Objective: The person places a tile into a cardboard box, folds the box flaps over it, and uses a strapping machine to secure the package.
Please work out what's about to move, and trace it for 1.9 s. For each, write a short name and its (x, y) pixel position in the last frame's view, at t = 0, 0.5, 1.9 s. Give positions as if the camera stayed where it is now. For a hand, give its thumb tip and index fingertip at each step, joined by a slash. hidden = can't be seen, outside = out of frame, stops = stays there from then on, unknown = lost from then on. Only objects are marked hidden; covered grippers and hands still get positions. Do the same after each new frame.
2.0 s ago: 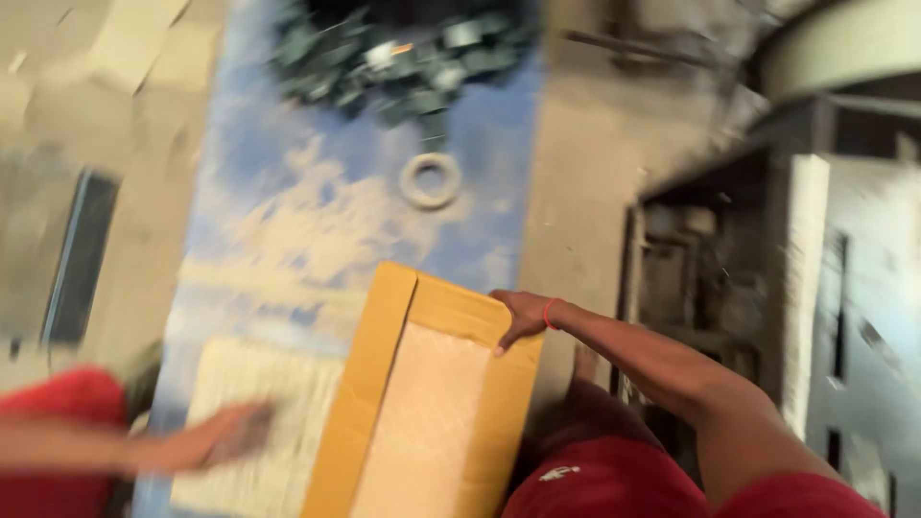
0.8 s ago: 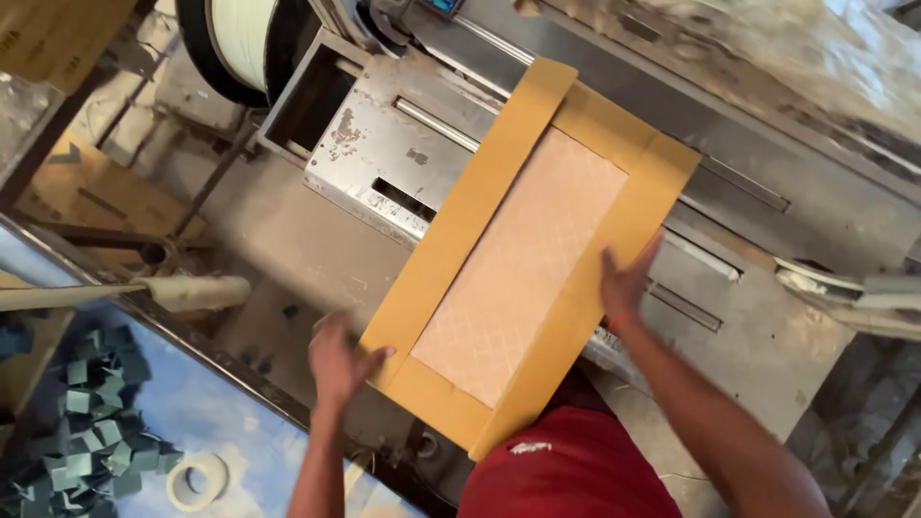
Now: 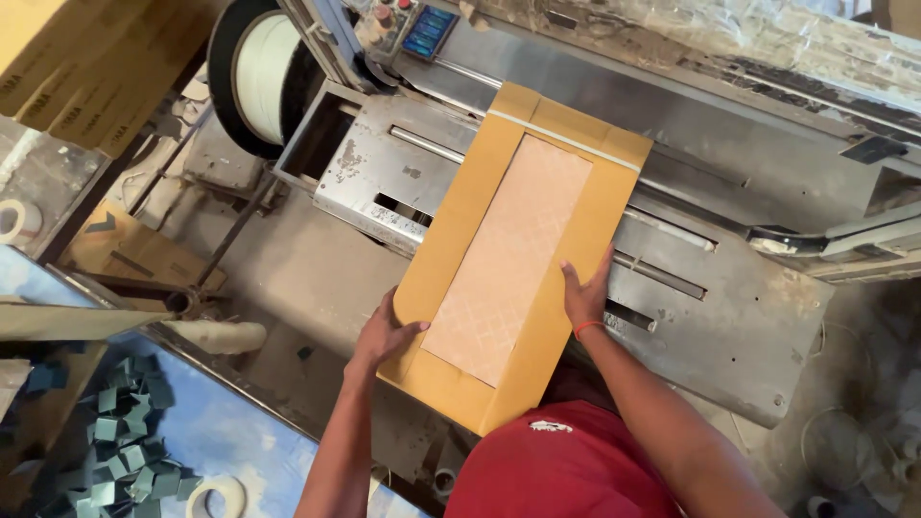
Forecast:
yellow cardboard tile box: (509, 256) (505, 261) (565, 161)
left hand: (426, 327)/(397, 284) (393, 348)/(352, 347) (466, 232)/(409, 243)
right hand: (562, 262)/(611, 243) (563, 261)/(612, 240) (554, 279)/(594, 251)

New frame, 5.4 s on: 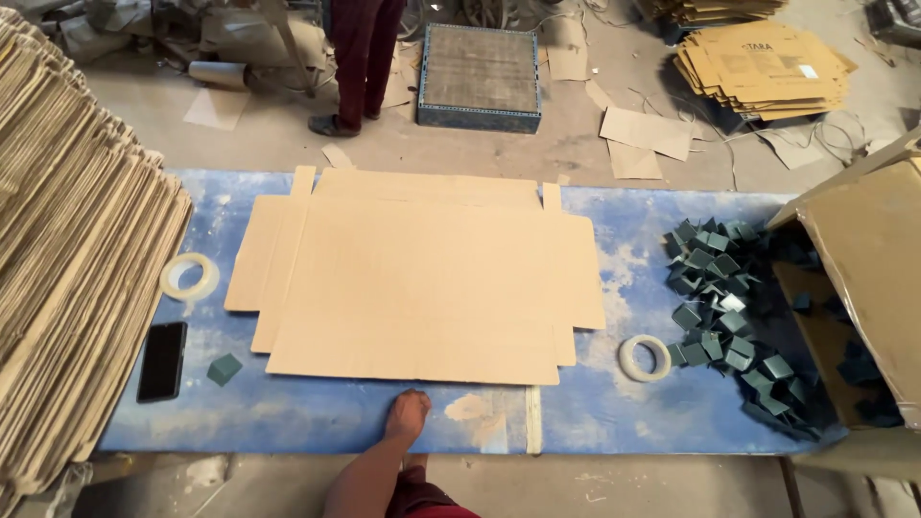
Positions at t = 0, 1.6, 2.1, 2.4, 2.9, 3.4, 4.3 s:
left hand: (423, 407)/(428, 407) (565, 497)/(569, 484) (578, 503)/(578, 492) (599, 510)/(597, 493) outside/(681, 508) outside outside

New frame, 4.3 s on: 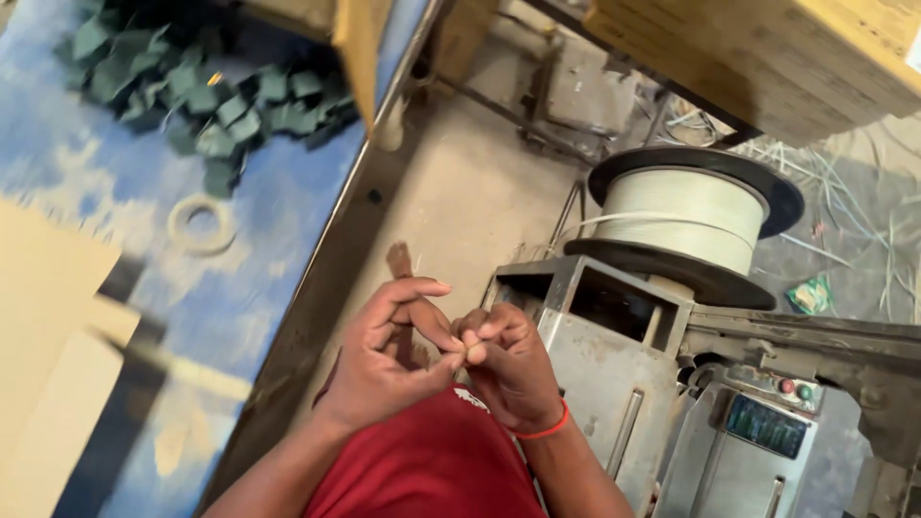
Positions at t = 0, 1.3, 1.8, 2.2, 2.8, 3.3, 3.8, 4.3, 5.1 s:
yellow cardboard tile box: (856, 36) outside outside outside outside outside outside outside outside
left hand: (457, 357)/(443, 287) outside outside outside outside outside outside outside outside
right hand: (473, 352)/(487, 335) (881, 137)/(874, 146) (847, 153)/(839, 168) (807, 136)/(786, 165) outside/(888, 85) (884, 113)/(862, 112) (819, 90)/(818, 118) (839, 74)/(811, 115) (790, 156)/(841, 160)

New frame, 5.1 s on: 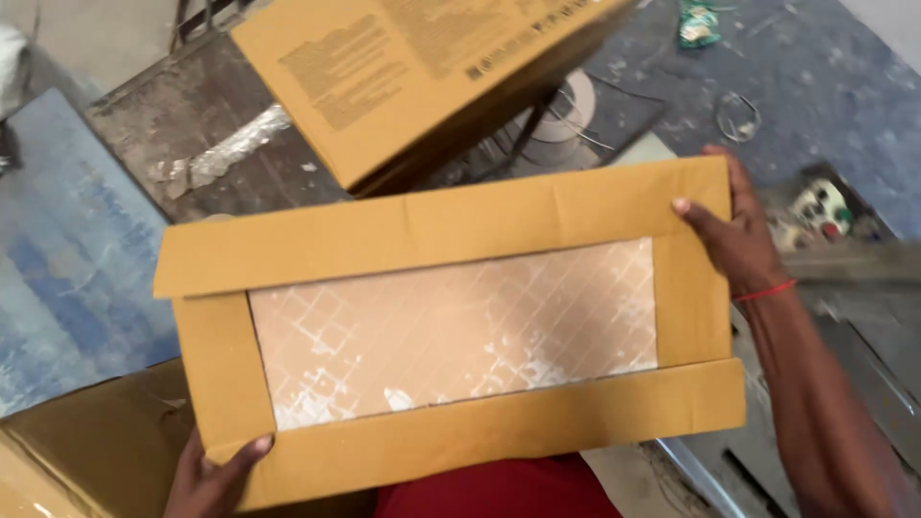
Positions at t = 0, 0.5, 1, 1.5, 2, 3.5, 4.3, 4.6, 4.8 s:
yellow cardboard tile box: (458, 331) (551, 480) outside outside outside outside outside outside (820, 510)
right hand: (678, 196)/(706, 139) (820, 390)/(840, 337) outside outside (825, 454)/(825, 422) outside outside outside outside

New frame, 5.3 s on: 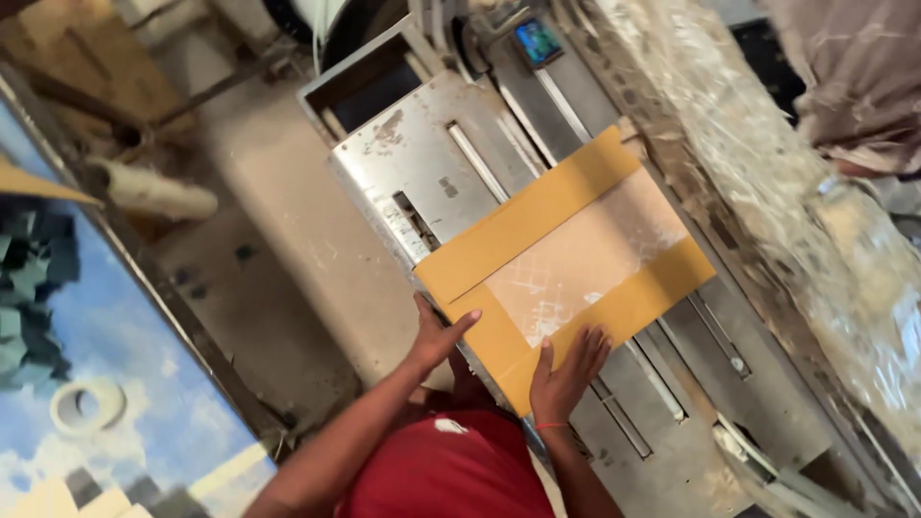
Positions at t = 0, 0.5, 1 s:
left hand: (472, 311)/(407, 296) (349, 295)/(344, 290) (204, 200)/(217, 199)

